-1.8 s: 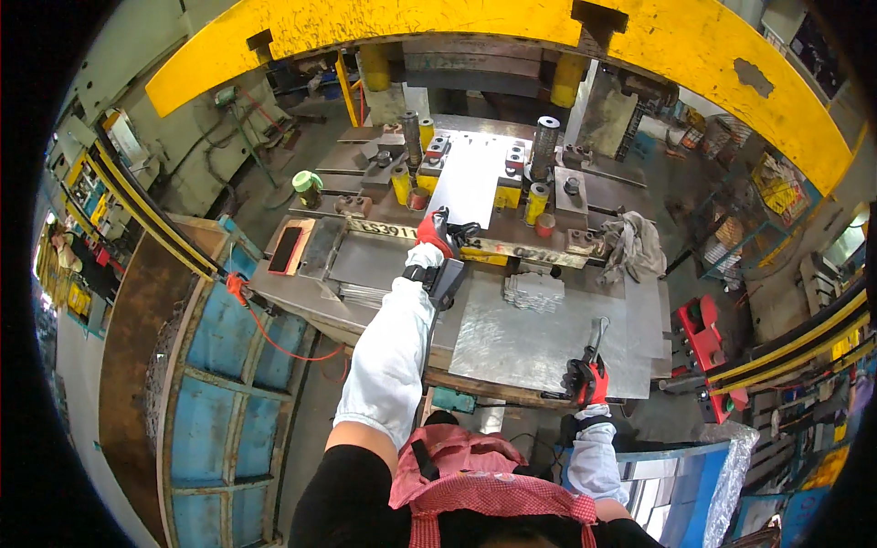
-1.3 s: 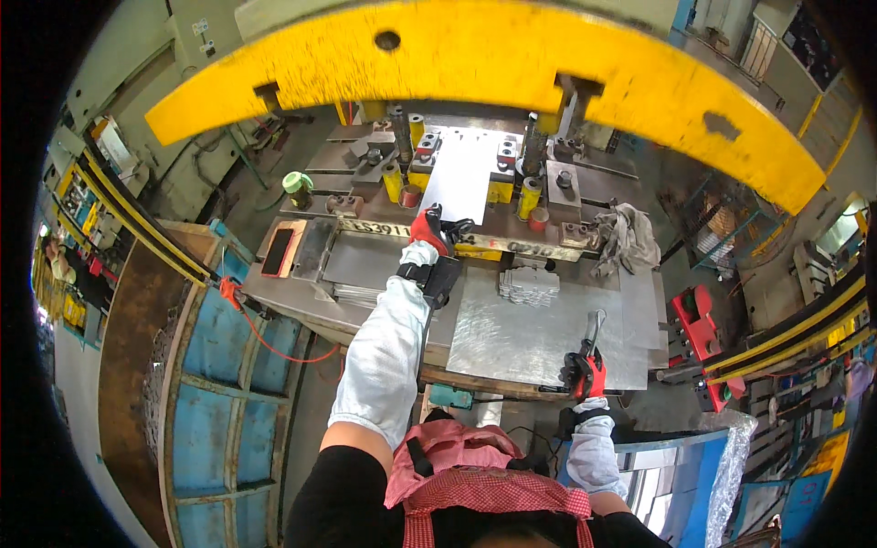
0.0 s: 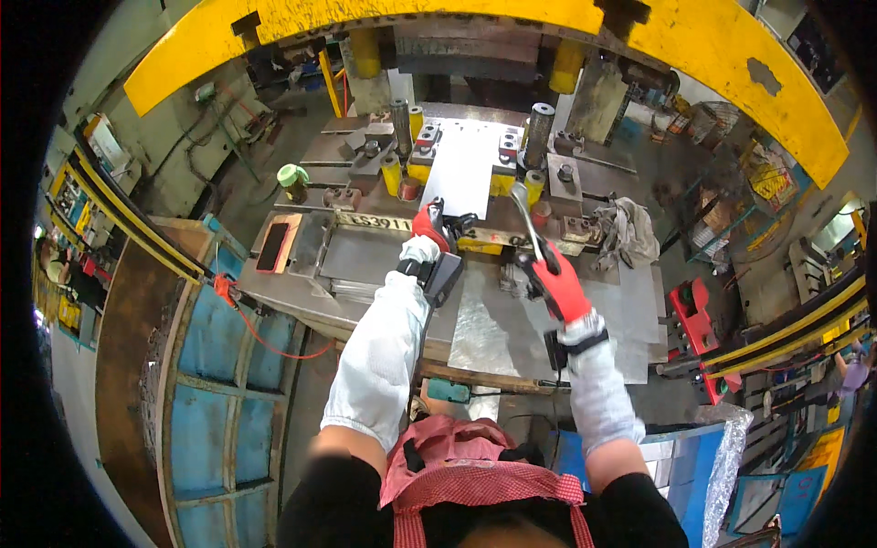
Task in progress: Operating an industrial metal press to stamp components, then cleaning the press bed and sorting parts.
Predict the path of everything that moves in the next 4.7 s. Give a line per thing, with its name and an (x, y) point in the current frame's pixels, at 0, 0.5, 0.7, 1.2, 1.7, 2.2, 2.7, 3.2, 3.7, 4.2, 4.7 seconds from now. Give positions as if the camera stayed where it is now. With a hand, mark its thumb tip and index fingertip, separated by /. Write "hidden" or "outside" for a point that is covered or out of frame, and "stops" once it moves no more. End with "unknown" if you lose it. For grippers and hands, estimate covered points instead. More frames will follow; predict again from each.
rectangular steel sheet: (462, 174) (454, 178) (459, 179) (458, 175) (463, 158) stops
red-handled metal pickup tool: (532, 236) (511, 187) (566, 283) (569, 323) (576, 336) (587, 342) (582, 338) stops
notched stamped metal plate: hidden hidden (532, 219) (530, 274) stops
left hand: (433, 196)/(447, 199) (434, 201)/(453, 203) (436, 201)/(456, 207) (440, 206)/(453, 211) (453, 177)/(465, 176) (409, 265)/(413, 256) (375, 337)/(370, 312) stops
right hand: (529, 267)/(529, 244) (509, 190)/(506, 188) (561, 302)/(558, 286) (559, 332)/(559, 319) (567, 340)/(564, 336) (580, 346)/(580, 335) (574, 342)/(574, 332) (574, 342)/(574, 331) (574, 342)/(574, 331) (572, 340)/(572, 331) (571, 345)/(565, 336)

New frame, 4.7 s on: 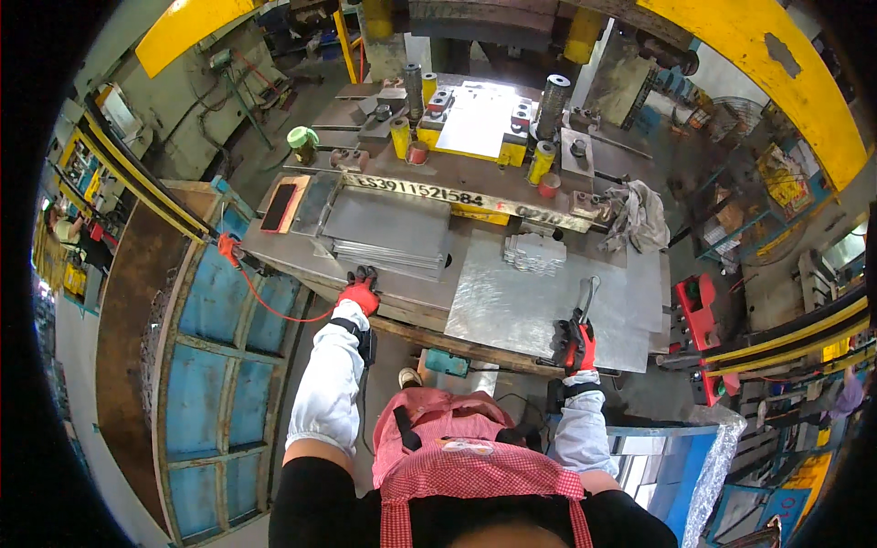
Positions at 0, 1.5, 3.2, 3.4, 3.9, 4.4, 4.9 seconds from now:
rectangular steel sheet: (477, 121) (463, 120) (466, 132) stops
red-handled metal pickup tool: (582, 319) (562, 299) (507, 162) (506, 164) (540, 249) (577, 324) (575, 321)
left hand: (375, 300)/(370, 276) (454, 165)/(453, 156) (455, 191)/(476, 182) (445, 184)/(464, 186) (443, 170)/(462, 174) (443, 167)/(459, 169) (437, 167)/(453, 170)
right hand: (572, 325)/(567, 315) (559, 312)/(561, 297) (505, 167)/(501, 164) (504, 171)/(503, 174) (529, 268)/(538, 245) (566, 330)/(567, 322) (565, 329)/(569, 317)

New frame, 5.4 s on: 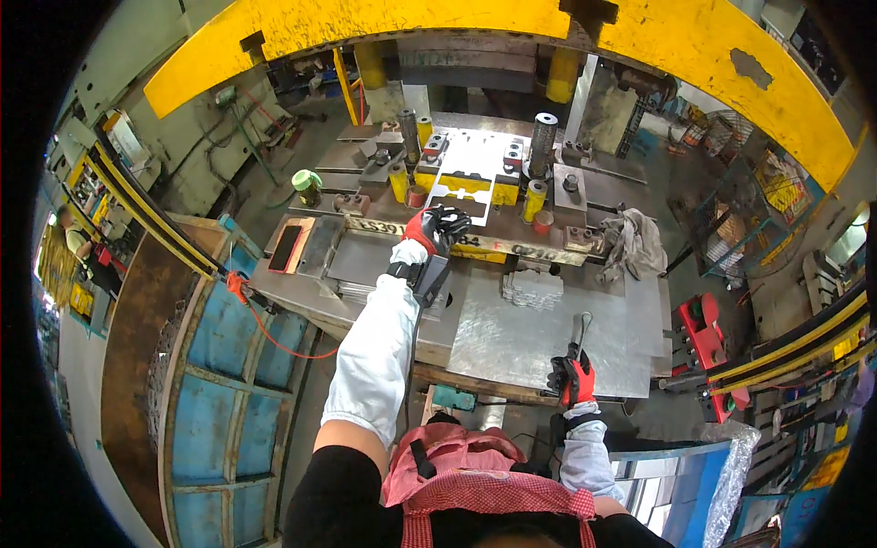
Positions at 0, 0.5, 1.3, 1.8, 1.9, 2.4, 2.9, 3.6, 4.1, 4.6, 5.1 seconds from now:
rectangular steel sheet: (467, 178) (462, 194) (467, 179) (462, 198) (459, 200) (299, 343) hidden hidden hidden hidden hidden
red-handled metal pickup tool: (578, 352) (577, 352) (576, 353) (521, 235) (498, 208) (547, 316) (564, 314) (605, 335) stops
stack of stamped metal parts: (532, 289) (532, 289) (532, 289) (532, 289) (532, 289) (532, 289) (532, 289) (532, 289) (528, 293) (531, 290) (507, 313)
notched stamped metal plate: hidden hidden hidden (469, 152) (469, 152) (523, 271) (534, 284) (534, 284) hidden hidden hidden
left hand: (439, 206)/(453, 207) (441, 208)/(456, 208) (437, 207)/(453, 209) (427, 248)/(448, 246) (426, 256)/(447, 253) (256, 400)/(255, 390) (174, 318)/(184, 311) (475, 325)/(474, 314) (509, 289)/(514, 280) (520, 285)/(520, 278) (492, 307)/(487, 305)
right hand: (568, 360)/(573, 347) (568, 361)/(572, 348) (568, 360)/(570, 355) (520, 259)/(526, 242) (497, 221)/(500, 214) (547, 342)/(547, 324) (566, 329)/(563, 319) (594, 349)/(620, 335) (544, 288)/(562, 283) (540, 289)/(559, 280) (518, 313)/(538, 309)

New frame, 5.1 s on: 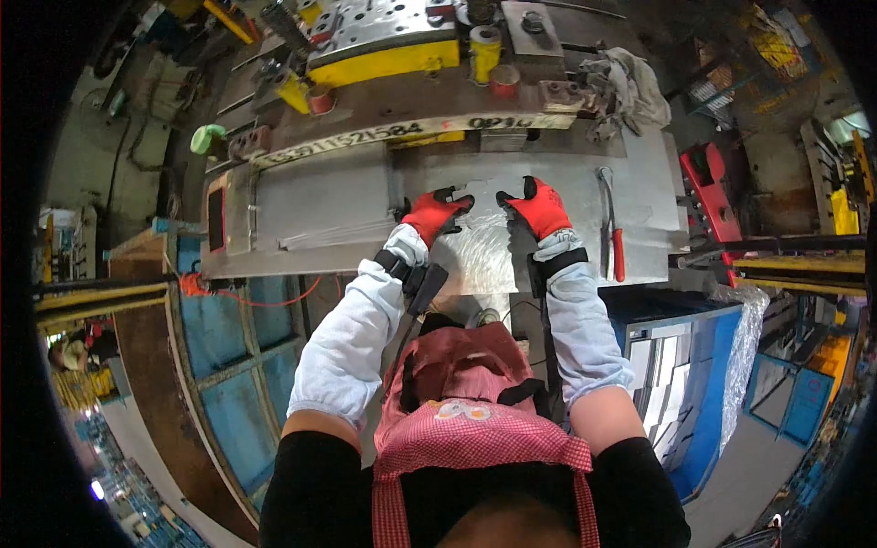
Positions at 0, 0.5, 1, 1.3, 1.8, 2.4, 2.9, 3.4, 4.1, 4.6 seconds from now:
stack of stamped metal parts: (486, 203) (447, 237) (432, 261) (422, 264) (412, 304) (468, 345) (527, 396) (535, 470) outside outside
left hand: (465, 199)/(459, 196) (411, 261)/(389, 250) (423, 287)/(417, 255) (408, 275)/(414, 258) (386, 320)/(389, 300) (432, 353)/(445, 324) (510, 396)/(525, 396) (528, 443)/(535, 441) outside outside
right hand: (499, 199)/(523, 185) (466, 230)/(489, 206) (438, 251)/(457, 227) (432, 260)/(447, 241) (470, 271)/(468, 247) (511, 338)/(506, 320) (515, 397)/(527, 381) (527, 459)/(549, 444) outside/(550, 546) outside

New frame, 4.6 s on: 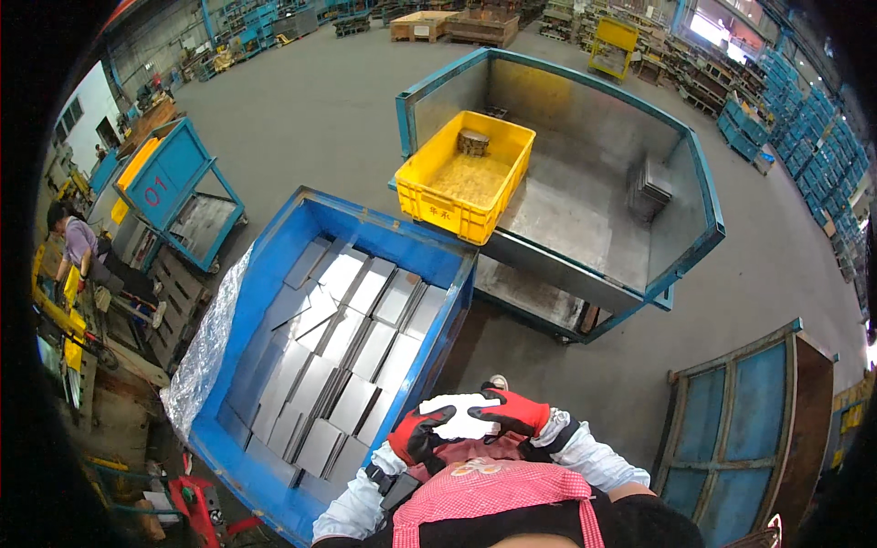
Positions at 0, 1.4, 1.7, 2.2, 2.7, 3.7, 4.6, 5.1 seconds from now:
stack of stamped metal parts: (460, 415) (482, 127) (471, 149) (468, 155) (473, 158) (468, 162) (471, 152) (482, 140)
left hand: (453, 417)/(464, 404) (459, 142)/(473, 142) (473, 168)/(474, 175) (466, 173)/(463, 181) (469, 167)/(469, 180) (463, 171)/(458, 184) (454, 157)/(460, 160) (441, 181)/(418, 172)
right hand: (477, 413)/(469, 405) (491, 137)/(485, 143) (480, 156)/(475, 163) (477, 163)/(474, 169) (477, 159)/(475, 167) (481, 186)/(484, 179) (580, 214)/(580, 209) (564, 222)/(557, 215)

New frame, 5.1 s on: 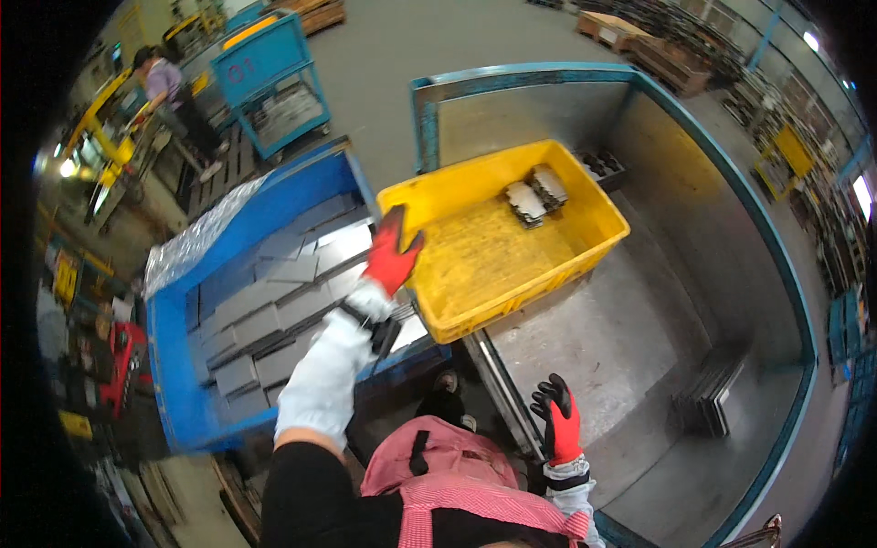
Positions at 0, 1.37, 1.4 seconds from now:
left hand: (421, 238)/(401, 208) outside outside/(445, 546)
right hand: (550, 400)/(555, 378) (224, 479)/(219, 471) (225, 481)/(220, 472)

